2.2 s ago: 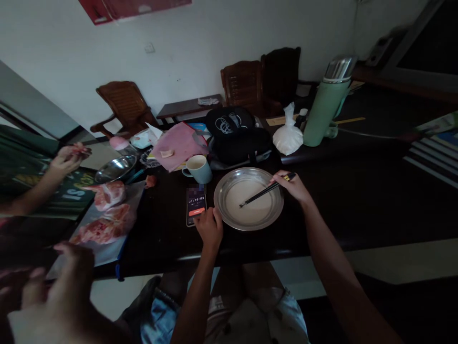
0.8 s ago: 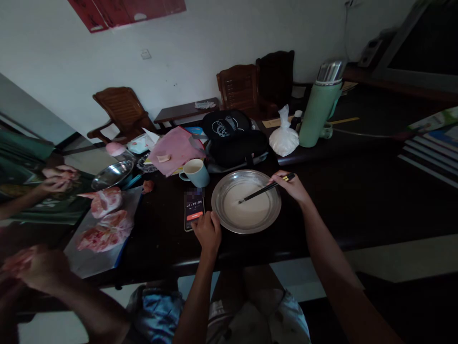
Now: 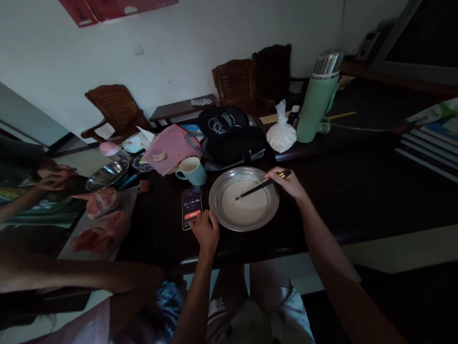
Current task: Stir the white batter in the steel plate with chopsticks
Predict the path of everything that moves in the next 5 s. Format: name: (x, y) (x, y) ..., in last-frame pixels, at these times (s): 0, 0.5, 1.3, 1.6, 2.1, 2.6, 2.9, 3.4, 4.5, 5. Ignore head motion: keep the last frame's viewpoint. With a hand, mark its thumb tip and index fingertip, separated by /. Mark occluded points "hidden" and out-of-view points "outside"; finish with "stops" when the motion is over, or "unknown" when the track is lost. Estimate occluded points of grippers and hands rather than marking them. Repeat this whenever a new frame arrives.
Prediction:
pair of black chopsticks: (263, 185) (269, 182) (271, 179) (265, 189) (264, 186) (269, 181) (268, 189) (265, 184) (277, 187) (272, 186)
right hand: (271, 173)/(267, 177) (275, 170)/(272, 174) (278, 168)/(274, 173) (272, 173)/(269, 178) (271, 173)/(268, 178) (276, 169)/(272, 173) (274, 172)/(270, 177) (272, 173)/(269, 177) (282, 168)/(279, 173) (277, 171)/(275, 177)

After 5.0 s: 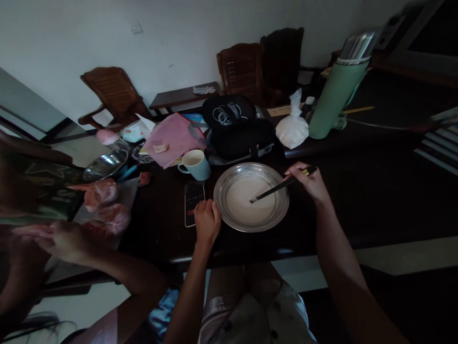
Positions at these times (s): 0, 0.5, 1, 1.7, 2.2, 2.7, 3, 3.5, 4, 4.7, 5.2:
pair of black chopsticks: (283, 184) (277, 183) (280, 179) (276, 187) (276, 181) (282, 177) (276, 186) (273, 184) (275, 181) (280, 186) (275, 188)
right hand: (289, 169)/(286, 174) (286, 170)/(282, 175) (290, 167)/(286, 171) (284, 172)/(279, 177) (286, 169)/(282, 174) (290, 166)/(287, 171) (284, 172)/(280, 178) (282, 173)/(278, 178) (286, 170)/(281, 176) (288, 170)/(283, 177) (283, 173)/(278, 180)

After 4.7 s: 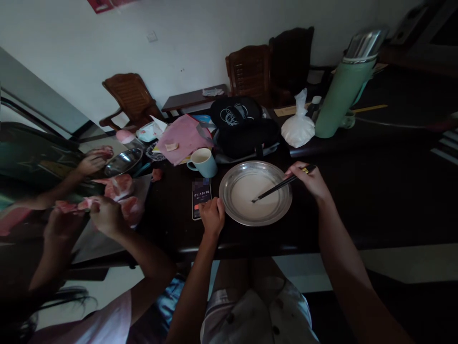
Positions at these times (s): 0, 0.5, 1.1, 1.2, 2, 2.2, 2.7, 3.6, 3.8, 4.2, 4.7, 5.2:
pair of black chopsticks: (283, 183) (277, 185) (284, 175) (290, 179) (286, 174) (282, 184) (279, 181) (278, 180) (289, 179) (287, 178) (289, 181) (287, 183)
right hand: (290, 168)/(286, 175) (285, 171)/(281, 177) (293, 164)/(290, 170) (296, 163)/(292, 170) (293, 165)/(290, 171) (288, 169)/(285, 176) (287, 168)/(284, 176) (287, 169)/(283, 175) (297, 162)/(294, 171) (297, 162)/(293, 167) (296, 163)/(291, 166) (295, 164)/(291, 170)

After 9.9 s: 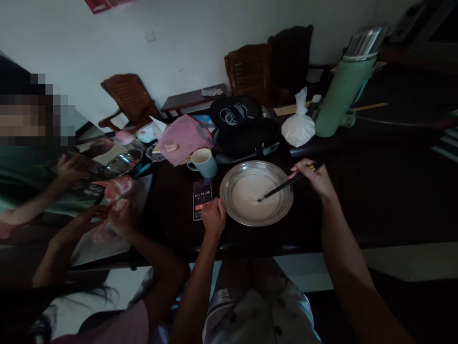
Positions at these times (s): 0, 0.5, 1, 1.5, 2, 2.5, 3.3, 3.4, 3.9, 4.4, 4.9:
pair of black chopsticks: (288, 182) (285, 184) (284, 181) (286, 177) (291, 178) (287, 184) (287, 181) (282, 184) (279, 179) (286, 177) (286, 183)

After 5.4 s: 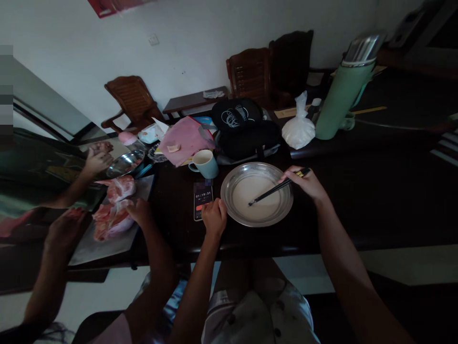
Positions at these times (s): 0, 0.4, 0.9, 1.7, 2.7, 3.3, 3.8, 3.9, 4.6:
pair of black chopsticks: (280, 185) (279, 186) (279, 180) (277, 182) (284, 187) (278, 179) (286, 177) (285, 183) (288, 178)
right hand: (286, 173)/(284, 179) (286, 172)/(283, 179) (287, 170)/(283, 174) (286, 170)/(281, 174) (290, 167)/(286, 174) (286, 170)/(282, 175) (293, 165)/(289, 171) (290, 168)/(286, 174) (295, 164)/(291, 170)

